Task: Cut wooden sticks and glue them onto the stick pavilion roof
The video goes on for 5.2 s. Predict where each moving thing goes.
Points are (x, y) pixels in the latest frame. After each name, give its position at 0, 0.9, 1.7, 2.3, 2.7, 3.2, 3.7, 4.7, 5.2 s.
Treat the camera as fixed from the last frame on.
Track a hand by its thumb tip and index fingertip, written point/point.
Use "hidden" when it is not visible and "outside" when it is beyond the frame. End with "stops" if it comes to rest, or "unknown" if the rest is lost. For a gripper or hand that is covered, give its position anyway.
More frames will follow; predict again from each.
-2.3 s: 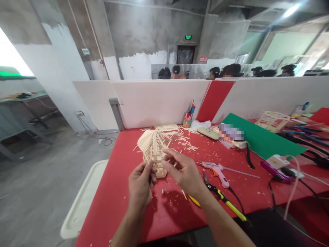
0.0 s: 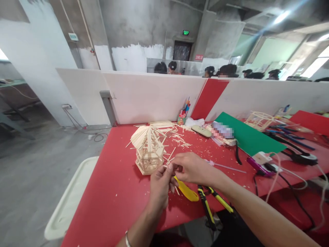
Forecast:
thin wooden stick: hidden hidden hidden hidden hidden (177, 163) (147, 159) (147, 148) (147, 147)
thin wooden stick: (167, 166) (158, 165) (156, 158) hidden hidden hidden hidden hidden hidden
left hand: (174, 164)/(175, 172) (157, 167)/(159, 167) (148, 149)/(149, 155) (172, 174)/(174, 177) (167, 170)/(167, 168) (177, 171)/(177, 177) (150, 165)/(150, 167) (149, 153)/(150, 155) (149, 152)/(150, 154)
right hand: (178, 171)/(176, 173) (163, 162)/(162, 165) (164, 158)/(159, 156) (177, 154)/(175, 155) (164, 150)/(164, 147) (176, 165)/(176, 171) (154, 163)/(150, 161) (154, 152)/(147, 142) (157, 153)/(149, 142)

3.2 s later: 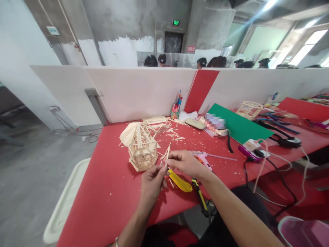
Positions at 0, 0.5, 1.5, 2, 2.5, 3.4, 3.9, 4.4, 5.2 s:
thin wooden stick: (168, 158) (136, 158) (136, 146) (136, 146) (137, 146) (136, 146) (136, 145) (137, 141) (135, 142)
left hand: (168, 166)/(169, 172) (137, 164)/(139, 165) (138, 151)/(139, 153) stops
right hand: (166, 161)/(168, 167) (142, 161)/(139, 160) (143, 150)/(136, 140) (146, 150)/(138, 140) (145, 148)/(134, 140) (144, 149)/(135, 140) (144, 150)/(135, 140) (141, 130)/(137, 129) (138, 130)/(136, 133)

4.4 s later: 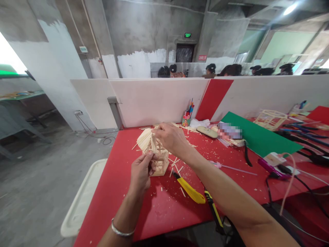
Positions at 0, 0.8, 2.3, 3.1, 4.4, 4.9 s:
yellow and black snips: (211, 202) (211, 202) (211, 202) (219, 195) hidden (183, 204)
thin wooden stick: (153, 144) (151, 145) (191, 183) (183, 179) (169, 188) (176, 191)
left hand: (155, 152)/(155, 156) (153, 152)/(154, 157) (195, 184)/(193, 187) (185, 178)/(186, 181) (170, 187)/(170, 187) (176, 191)/(177, 196)
right hand: (156, 134)/(153, 133) (153, 135)/(152, 137) (194, 180)/(191, 183) (224, 212)/(220, 183) unknown

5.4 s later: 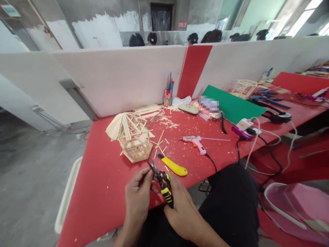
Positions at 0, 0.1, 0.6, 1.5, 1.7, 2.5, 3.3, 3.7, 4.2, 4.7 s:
yellow and black snips: (163, 184) (163, 184) (162, 185) (158, 183) (159, 184) (182, 170) (191, 162) stops
thin wooden stick: (153, 172) (153, 172) (152, 175) (147, 174) (148, 173) (144, 173) (146, 169) (125, 149) (121, 141) (123, 139)
left hand: (154, 171)/(154, 169) (154, 173)/(154, 170) (151, 176)/(154, 176) (147, 174)/(150, 173) (148, 175)/(151, 173) (147, 171)/(145, 166) (149, 171)/(147, 171) (128, 157)/(131, 161) (122, 144)/(126, 148) (126, 142)/(131, 148)
right hand: (170, 206)/(167, 174) (169, 204)/(167, 174) (168, 209)/(162, 181) (167, 204)/(159, 176) (166, 206)/(159, 176) (185, 184)/(184, 162) (146, 160)/(145, 167) (138, 143)/(130, 134) (129, 140)/(118, 130) (129, 139)/(120, 129)

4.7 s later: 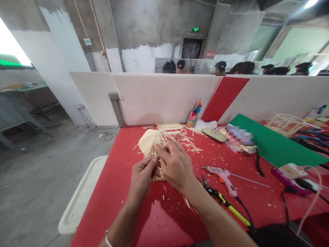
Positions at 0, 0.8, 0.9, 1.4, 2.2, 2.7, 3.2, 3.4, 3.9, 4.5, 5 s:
yellow utility knife: (188, 203) hidden hidden hidden (193, 190) (201, 212) (205, 222) (250, 198) (197, 231) (200, 230) (208, 218)
thin wooden stick: (156, 154) (157, 153) (157, 152) (175, 186) (179, 193) (183, 199) (184, 208) (167, 229) (175, 213) (179, 216) (173, 212)
left hand: (158, 157)/(161, 165) (160, 156)/(162, 163) (159, 156)/(162, 165) (179, 189)/(180, 188) (182, 196)/(181, 197) (186, 202)/(184, 205) (186, 215)/(184, 227) (175, 224)/(173, 232) (178, 217)/(178, 223) (183, 219)/(182, 229) (175, 216)/(176, 223)
right hand: (161, 155)/(154, 143) (162, 156)/(154, 143) (162, 157)/(155, 143) (176, 175)/(173, 183) (197, 200)/(194, 187) (203, 223)/(198, 203) (209, 230)/(202, 206) (237, 207)/(229, 189) (202, 242)/(192, 217) (202, 242)/(194, 217) (219, 228)/(211, 204)

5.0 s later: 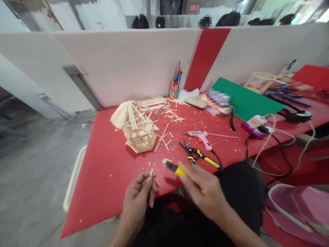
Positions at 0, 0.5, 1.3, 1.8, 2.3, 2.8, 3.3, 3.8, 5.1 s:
yellow utility knife: (178, 170) (170, 180) (177, 157) stops
yellow and black snips: (195, 154) (195, 154) (192, 155) (203, 158) (194, 165) (184, 171) (187, 168) (187, 169) (188, 154)
thin wooden stick: (151, 174) (156, 173) (162, 158) (169, 155) (166, 156) (166, 157) (169, 156) (169, 157) (124, 132)
left hand: (153, 176)/(155, 181) (157, 176)/(159, 184) (164, 159)/(166, 160) (170, 156)/(171, 157) (167, 156)/(169, 162) (166, 158)/(168, 162) (172, 156)/(171, 162) (172, 158)/(172, 163) (125, 134)/(127, 141)
right hand: (189, 175)/(183, 160) (175, 186)/(168, 171) (185, 167)/(197, 149) (206, 170)/(195, 160) unknown

